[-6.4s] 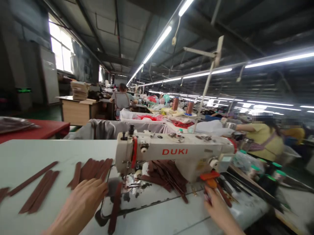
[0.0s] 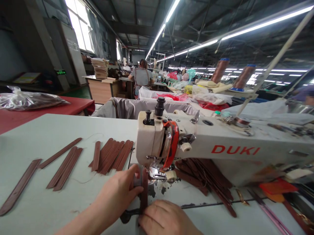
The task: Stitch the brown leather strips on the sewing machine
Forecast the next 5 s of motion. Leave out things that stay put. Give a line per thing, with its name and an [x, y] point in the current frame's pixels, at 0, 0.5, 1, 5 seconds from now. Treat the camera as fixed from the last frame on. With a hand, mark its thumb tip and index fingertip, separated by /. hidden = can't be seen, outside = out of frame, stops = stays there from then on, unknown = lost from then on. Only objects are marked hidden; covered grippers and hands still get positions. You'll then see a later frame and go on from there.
left hand: [138, 186]/[139, 182] [137, 195]/[154, 185] [139, 192]/[156, 181] [138, 190]/[145, 178]
right hand: [142, 220]/[141, 228] [149, 210]/[147, 219] [182, 179]/[172, 171] [143, 228]/[142, 231]

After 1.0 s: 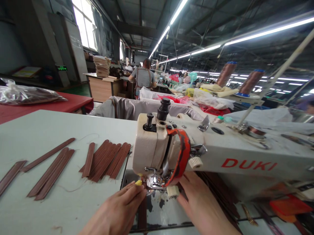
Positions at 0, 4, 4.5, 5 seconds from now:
brown leather strip: hidden [141, 207] [144, 208] [144, 213]
left hand: [134, 205]/[154, 193] [133, 202]/[141, 187] [130, 218]/[150, 203] [134, 213]/[152, 196]
right hand: [182, 190]/[172, 180] outside unknown

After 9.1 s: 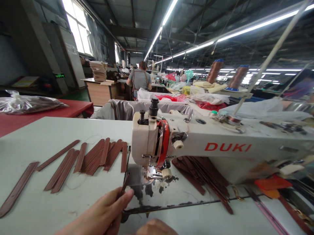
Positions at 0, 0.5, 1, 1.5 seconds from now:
brown leather strip: [123, 193] [138, 196] [144, 195] [144, 191]
left hand: [131, 193]/[126, 210] [145, 191]/[138, 208] [138, 202]/[158, 190] [134, 199]/[152, 187]

